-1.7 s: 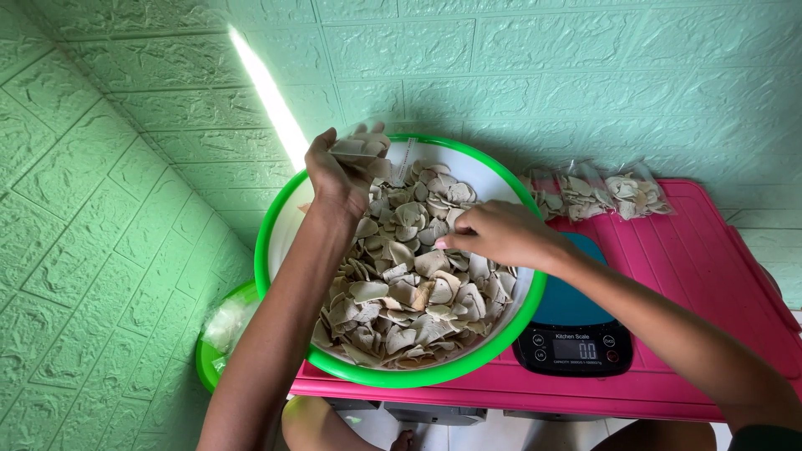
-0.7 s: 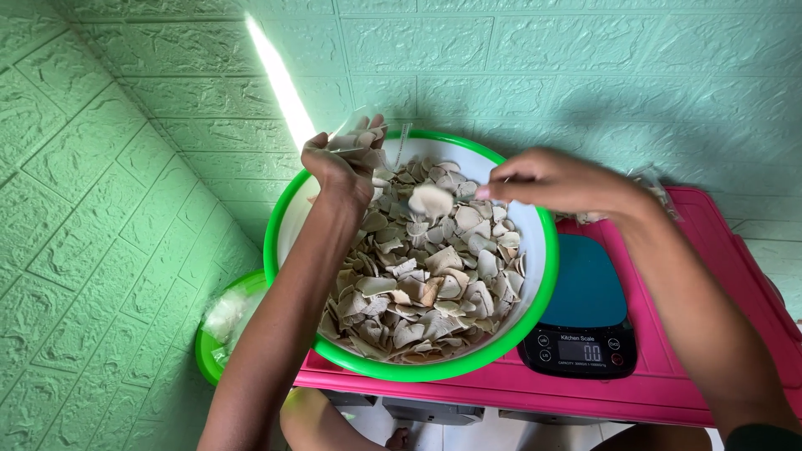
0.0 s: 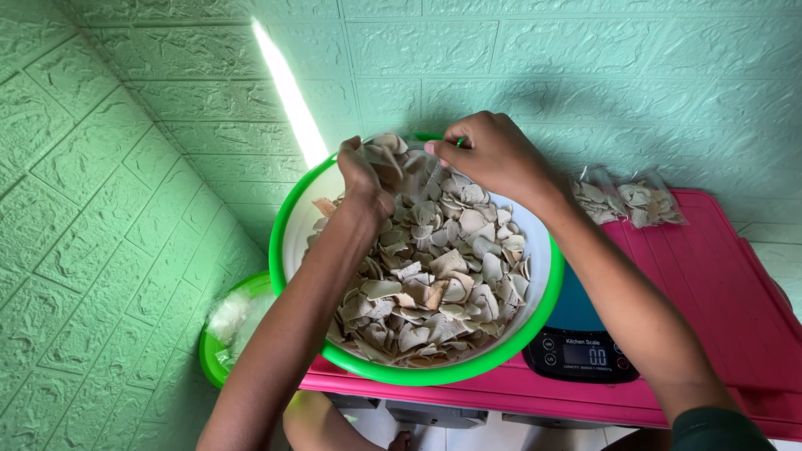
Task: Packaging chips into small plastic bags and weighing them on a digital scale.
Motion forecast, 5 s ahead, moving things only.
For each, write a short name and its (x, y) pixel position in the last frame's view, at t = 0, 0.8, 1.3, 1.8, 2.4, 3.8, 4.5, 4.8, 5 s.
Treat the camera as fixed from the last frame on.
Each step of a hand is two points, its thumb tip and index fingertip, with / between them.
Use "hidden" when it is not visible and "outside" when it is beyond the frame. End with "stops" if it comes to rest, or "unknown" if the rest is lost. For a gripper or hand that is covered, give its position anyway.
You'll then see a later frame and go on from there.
small clear plastic bag of chips: (396, 164) (388, 156) (385, 148) (382, 140) (393, 150) (392, 152) (388, 139) stops
metal spoon: (429, 149) (439, 129) (517, 194) (526, 204) (487, 226) (467, 139) (484, 117) (496, 213) (495, 207)
left hand: (355, 126)/(385, 142) (344, 136)/(369, 143) (346, 132)/(370, 134) (341, 126)/(364, 134) (359, 130)/(372, 130) (356, 141)/(375, 151) (350, 132)/(364, 150) stops
right hand: (436, 148)/(445, 168) (459, 136)/(450, 136) (524, 194)/(523, 190) (533, 202)/(534, 198) (482, 231)/(483, 223) (461, 143)/(466, 140) (487, 124)/(493, 122) (493, 202)/(494, 197) (494, 212)/(489, 207)

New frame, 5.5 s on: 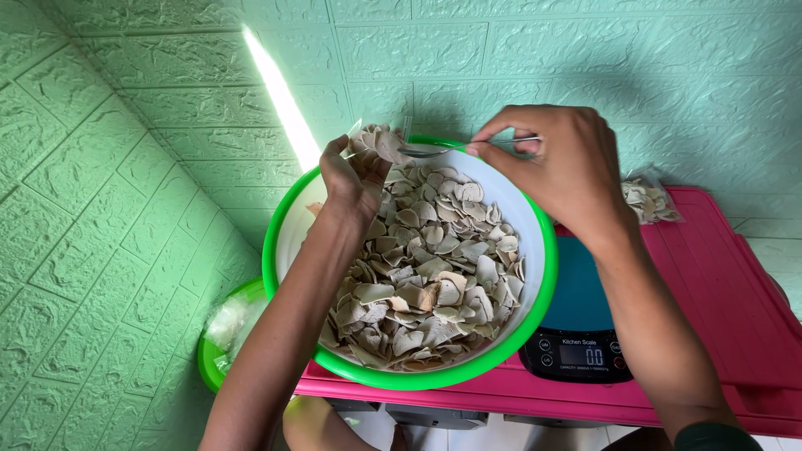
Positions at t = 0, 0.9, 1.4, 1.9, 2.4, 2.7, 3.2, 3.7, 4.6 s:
small clear plastic bag of chips: (380, 143) (377, 141) (383, 137) (396, 125) (415, 98) (407, 109) (386, 105) (384, 115) (392, 119)
metal spoon: (464, 147) (448, 130) (472, 258) stops
left hand: (346, 139)/(359, 152) (354, 137)/(372, 143) (352, 134)/(369, 142) (351, 128)/(372, 142) (396, 119)/(378, 101) (408, 128)/(391, 112) (391, 104)/(380, 97) (397, 110)/(378, 89) (389, 107)/(384, 91)
right hand: (477, 152)/(474, 142) (457, 140)/(456, 128) (428, 174)/(427, 122) (436, 110)/(421, 111) (441, 43)/(437, 53) (434, 79)/(428, 57) (394, 113)/(395, 99) (401, 118)/(398, 101) (406, 147)/(403, 146)

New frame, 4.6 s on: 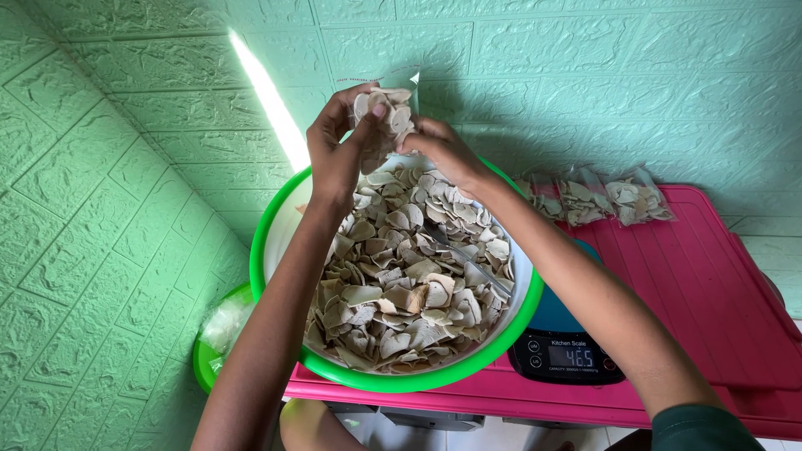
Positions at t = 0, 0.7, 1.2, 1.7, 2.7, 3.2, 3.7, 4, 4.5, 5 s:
small clear plastic bag of chips: (385, 118) (394, 114) (406, 114) (418, 126) (601, 298) (587, 292) (587, 292) (587, 292) (597, 263) (542, 145)
left hand: (381, 106)/(376, 90) (407, 141)/(391, 121) (408, 141)/(390, 111) (395, 98)/(408, 97) (440, 168)/(468, 162) (442, 168)/(469, 165) (448, 170)/(473, 166) (447, 168)/(472, 165) (444, 166)/(472, 162) (454, 147)/(463, 154)
right hand: (400, 146)/(397, 145) (424, 98)/(417, 84) (424, 83)/(414, 73) (447, 88)/(436, 81) (566, 264)/(561, 275) (564, 256)/(553, 253) (566, 242)/(555, 242) (557, 248)/(550, 246) (600, 222)/(584, 229) (577, 112)/(577, 114)

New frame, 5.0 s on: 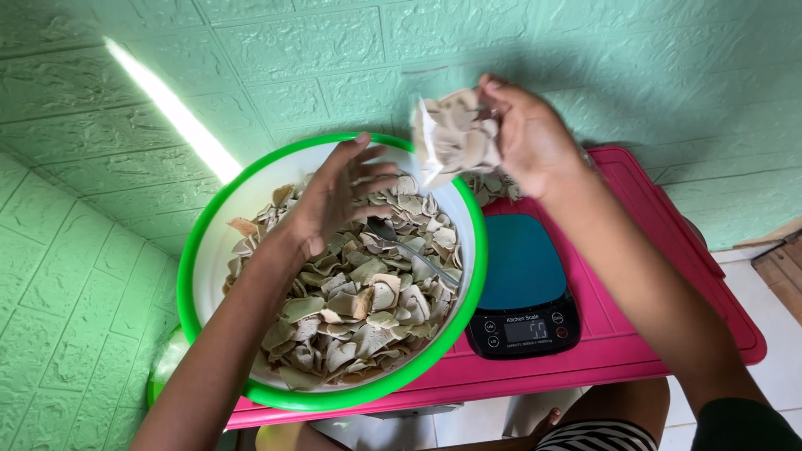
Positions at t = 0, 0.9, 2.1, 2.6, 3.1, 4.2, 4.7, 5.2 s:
small clear plastic bag of chips: (454, 129) (266, 114) (318, 154) (328, 158) (323, 155) (332, 175) (339, 170) (338, 172)
metal spoon: (411, 252) (405, 246) (436, 164) (413, 116) (414, 116) (404, 130) (405, 132) (405, 142)
left hand: (360, 143)/(381, 147) (242, 96)/(280, 97) (312, 132)/(313, 159) (322, 133)/(323, 162) (313, 128)/(319, 159) (326, 142)/(330, 168) (335, 139)/(337, 170) (336, 145)/(329, 177)
right hand: (483, 91)/(485, 93) (400, 248)/(415, 245) (485, 154)/(457, 152) (440, 94)/(413, 104) (448, 94)/(420, 108) (429, 103)/(407, 125) (431, 105)/(408, 128) (423, 114)/(406, 138)

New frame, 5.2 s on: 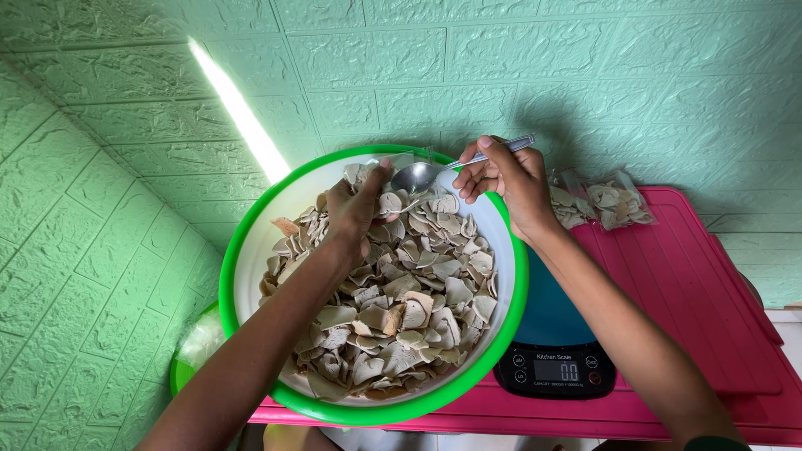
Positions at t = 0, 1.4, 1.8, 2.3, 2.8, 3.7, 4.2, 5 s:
small clear plastic bag of chips: (391, 185) (387, 172) (383, 165) (395, 177) (374, 162) (358, 136) (429, 155) (615, 268)
metal spoon: (461, 163) (491, 135) (500, 141) (464, 165) (479, 138) (466, 242) stops
left hand: (391, 158)/(378, 188) (380, 141)/(374, 175) (374, 137)/(369, 169) (385, 145)/(382, 178) (353, 136)/(368, 159) (315, 126)/(349, 123) (400, 150)/(406, 174) (458, 197)/(473, 188)
right hand: (483, 138)/(461, 158) (530, 111)/(513, 132) (536, 111)/(506, 143) (475, 143)/(456, 167) (517, 116)/(498, 135) (443, 186)/(429, 164) (458, 160)/(462, 144) (613, 226)/(607, 220)

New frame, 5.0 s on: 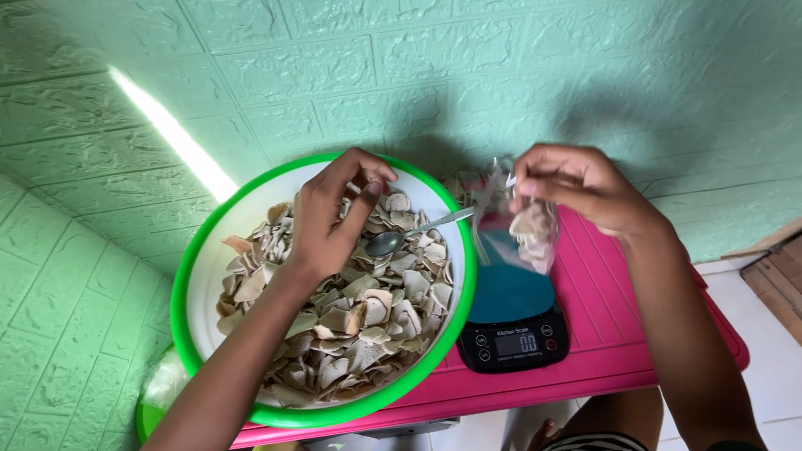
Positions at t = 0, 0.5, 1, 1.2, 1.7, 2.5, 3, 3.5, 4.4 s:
small clear plastic bag of chips: (524, 228) (522, 280) (511, 280) (509, 279) (509, 279) (509, 279) (508, 283) (539, 240) (383, 196)
left hand: (378, 183)/(392, 174) (386, 187)/(404, 195) (387, 188)/(406, 200) (388, 186)/(405, 200) (391, 190)/(408, 204) (392, 191)/(408, 205) (392, 194)/(409, 206) (401, 199)/(418, 209) (388, 228)/(396, 177)
right hand: (521, 193)/(516, 189) (498, 250)/(491, 248) (490, 249)/(486, 244) (492, 245)/(488, 238) (497, 231)/(495, 227) (498, 239)/(486, 244) (504, 259)/(475, 266) (555, 214)/(552, 230) (418, 158)/(409, 148)

